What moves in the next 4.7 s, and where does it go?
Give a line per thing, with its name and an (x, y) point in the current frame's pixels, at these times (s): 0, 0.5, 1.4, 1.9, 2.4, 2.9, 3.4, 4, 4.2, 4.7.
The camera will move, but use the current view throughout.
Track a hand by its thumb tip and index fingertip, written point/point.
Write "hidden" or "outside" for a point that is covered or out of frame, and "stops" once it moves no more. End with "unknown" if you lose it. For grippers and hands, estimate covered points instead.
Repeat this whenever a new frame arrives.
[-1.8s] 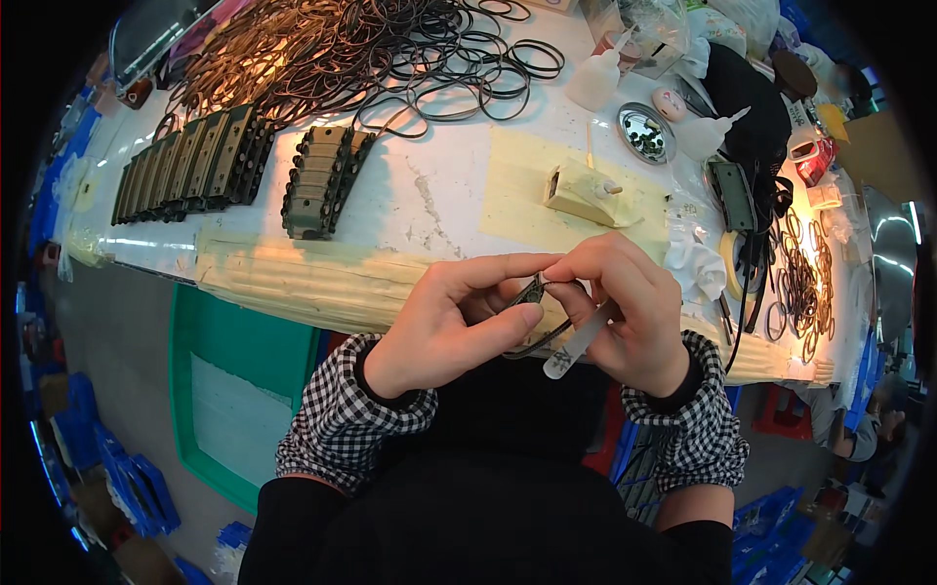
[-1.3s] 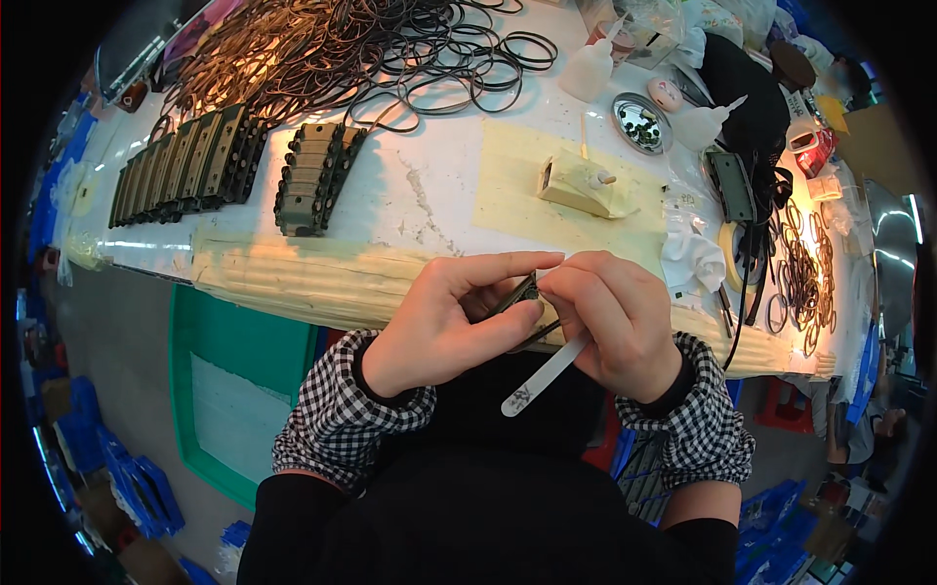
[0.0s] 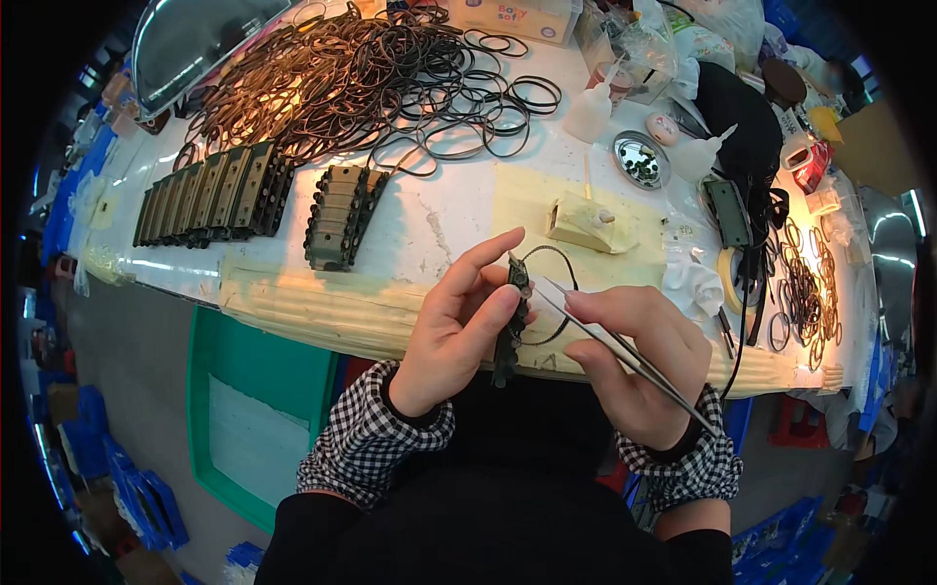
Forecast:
metal tweezers: (630, 358) (573, 377) (569, 381) (596, 397) (584, 328) (567, 349) (571, 357) (568, 384) (575, 369) (588, 357)
black rubber track loop: (564, 290) (551, 261) (552, 269) (559, 279) (531, 346) (518, 365) (532, 365) (548, 367) (545, 366) (567, 343)
left hand: (510, 295)/(521, 236) (503, 297)/(504, 230) (509, 313)/(509, 240) (508, 304)/(520, 251) (521, 317)/(544, 274) (520, 324)/(545, 280) (525, 330)/(550, 285) (532, 345)/(556, 301) (535, 339)/(558, 299) (539, 341)/(560, 296)
right hand: (563, 355)/(576, 298) (520, 357)/(518, 314) (522, 356)/(519, 316) (541, 373)/(545, 345) (559, 306)/(553, 279) (559, 322)/(555, 300) (551, 325)/(553, 306) (575, 347)/(564, 324) (572, 341)/(564, 318) (564, 342)/(565, 318)

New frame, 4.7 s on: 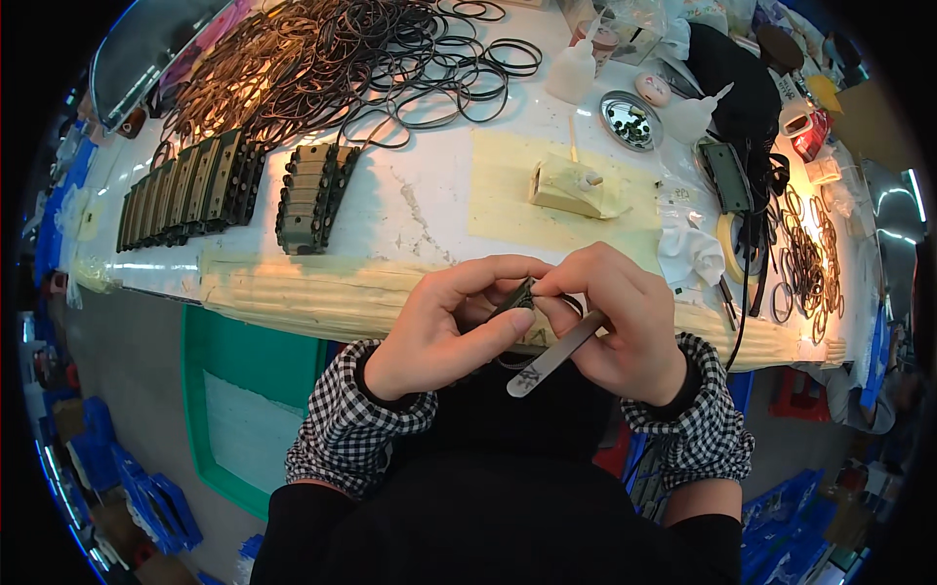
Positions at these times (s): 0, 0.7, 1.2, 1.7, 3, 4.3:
dark green model tank hull: (512, 301) (509, 297) (516, 288) (514, 292) (500, 284) (501, 284)
metal tweezers: (580, 333) (560, 335) (580, 323) (575, 331) (594, 323) (549, 324)
black rubber track loop: (556, 319) (543, 328) (533, 335) (528, 338) (541, 234) (522, 223)
left hand: (525, 317)/(548, 267) (521, 313)/(542, 261) (512, 301)/(535, 250) (511, 306)/(535, 250) (485, 245)/(490, 193) (476, 257)/(481, 233)
right hand: (554, 317)/(552, 291) (547, 303)/(548, 281) (550, 292)/(551, 272) (543, 293)/(551, 277) (536, 287)/(556, 256) (525, 300)/(513, 259)

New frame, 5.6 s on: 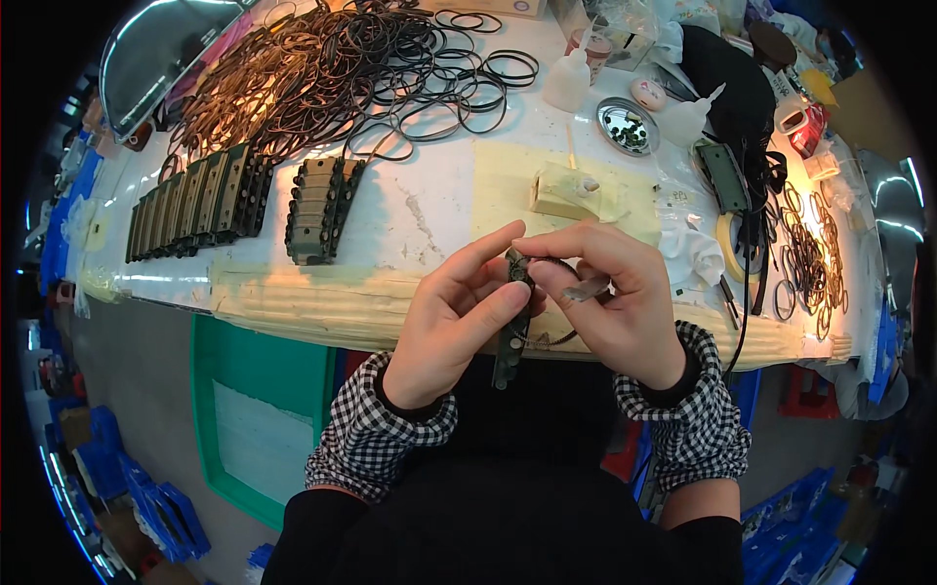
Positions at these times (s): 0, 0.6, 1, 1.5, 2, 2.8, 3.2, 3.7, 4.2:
dark green model tank hull: (512, 320) (511, 341) (509, 336) (512, 320) (518, 316) (524, 323) (525, 330) (526, 314) (500, 275)
metal tweezers: (597, 285) (595, 353) (593, 358) (579, 351) (581, 346) (596, 341) (585, 355) (587, 331) (560, 383)
black rubber track loop: (561, 310) (557, 339) (552, 345) (548, 334) (552, 330) (557, 338) (558, 338) (550, 321) (522, 277)
left hand: (518, 290)/(519, 227) (523, 304)/(545, 258) (520, 300)/(520, 233) (512, 291)/(520, 251) (516, 285)/(520, 247) (526, 297)/(518, 243) (520, 297)/(521, 249) (520, 275)/(524, 252) (488, 223)/(497, 207)
right hand: (544, 279)/(528, 249) (554, 305)/(541, 282) (551, 307)/(535, 280) (555, 304)/(529, 274) (565, 308)/(538, 272) (551, 294)/(543, 268) (560, 305)/(543, 272) (561, 291)/(545, 252) (538, 341)/(534, 321)

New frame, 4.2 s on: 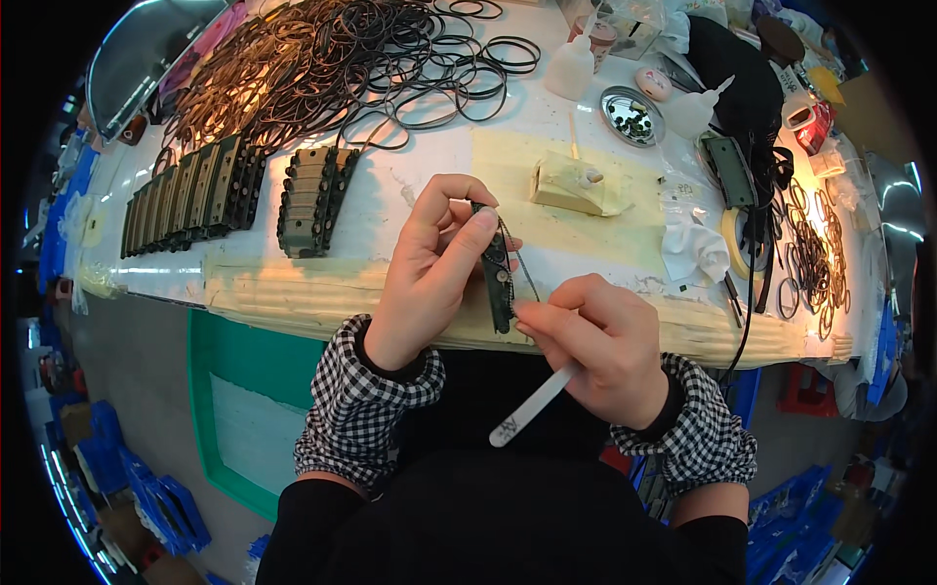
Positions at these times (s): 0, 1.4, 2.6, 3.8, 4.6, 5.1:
dark green model tank hull: (496, 269) (500, 271) (496, 273) (523, 309) (519, 288) (521, 287)
metal tweezers: (558, 380) (535, 389) (572, 314) (655, 279) (652, 307) (652, 297)
black rubber track loop: (520, 271) (507, 274) (497, 278) (526, 312) (531, 309) (536, 306)
left hand: (484, 215)/(493, 199) (494, 217)/(498, 198) (487, 222)/(491, 201) (528, 286)/(510, 201) (522, 297)/(536, 260) (526, 296)/(539, 262)
right hand: (535, 337)/(531, 316) (517, 341)/(525, 333) (517, 324)/(525, 327) (592, 254)/(579, 254) (584, 310)/(586, 281) (581, 303)/(589, 285)

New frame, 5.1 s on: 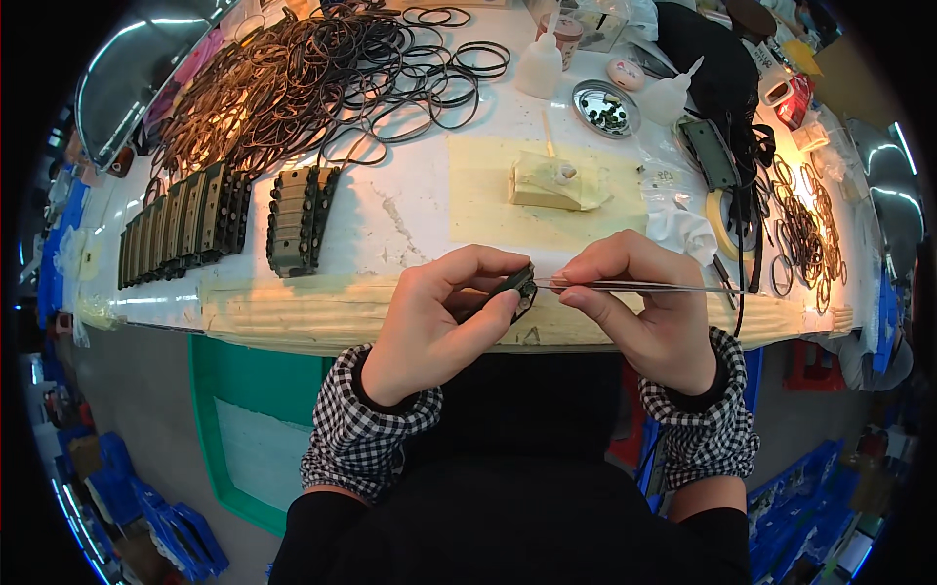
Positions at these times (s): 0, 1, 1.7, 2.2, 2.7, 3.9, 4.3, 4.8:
dark green model tank hull: (507, 288) (503, 295) (504, 295) (508, 290) (520, 303) (504, 298) (503, 305) (486, 278)
metal tweezers: (637, 287) (641, 348) (638, 316) (638, 271) (597, 275) (595, 290) (586, 303) (600, 280)
black rubber track loop: (523, 306) (528, 306) (526, 308) (521, 303) (519, 319) (499, 309) (498, 316) (485, 295)
left hand: (512, 297)/(522, 263) (516, 299)/(528, 269) (513, 299)/(528, 269) (511, 297)/(520, 267) (503, 307)/(501, 291) (504, 309)/(501, 281) (502, 316)/(494, 292) (494, 289)/(476, 273)
right hand: (565, 299)/(572, 280) (565, 327)/(575, 309) (562, 314)/(574, 301) (570, 284)/(570, 282) (551, 289)/(560, 274) (535, 299)/(565, 294) (540, 309)/(563, 307) (542, 299)/(558, 260)

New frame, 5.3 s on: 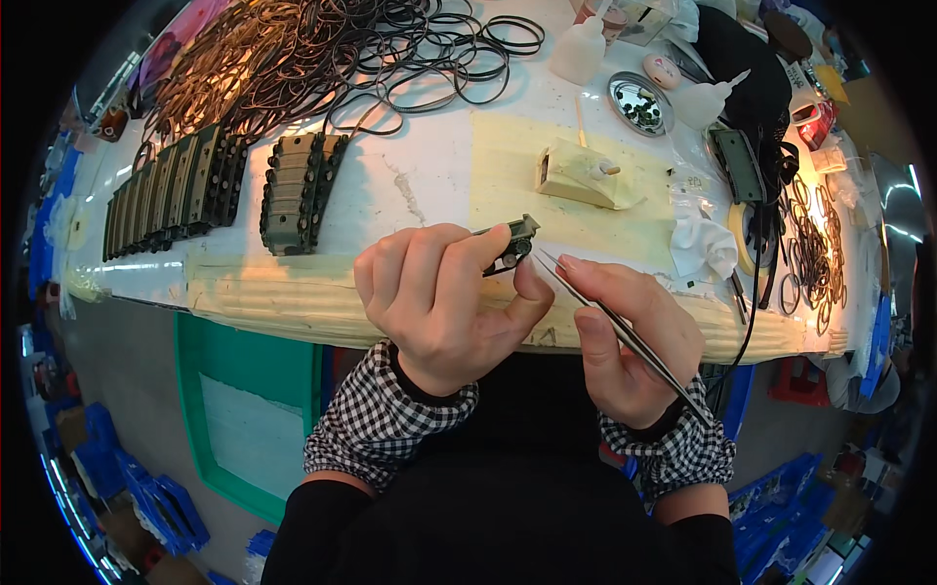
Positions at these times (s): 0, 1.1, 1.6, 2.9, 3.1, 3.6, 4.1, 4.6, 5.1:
dark green model tank hull: (504, 246) (500, 244) (508, 252) (519, 260) (518, 261) (522, 259) (523, 258) (522, 260) (533, 217)
metal tweezers: (625, 332) (631, 310) (631, 309) (645, 284) (644, 283) (609, 324) (645, 285) (637, 323) (658, 213)
black rubber track loop: (501, 268) (498, 266) (502, 272) (515, 274) (513, 275) (514, 271) (518, 272) (516, 273) (528, 235)
left hand: (528, 253)/(494, 237) (524, 256)/(494, 237) (519, 263)/(502, 238) (524, 273)/(514, 252) (524, 273)/(514, 255) (529, 275)/(519, 248) (521, 273)/(515, 251) (524, 273)/(514, 246) (525, 237)/(527, 209)
right hand: (569, 306)/(580, 262) (567, 290)/(572, 254) (561, 291)/(564, 261) (566, 281)/(567, 251) (560, 278)/(563, 256) (547, 289)/(560, 276) (567, 282)/(564, 255) (567, 290)/(573, 266) (617, 183)/(631, 162)

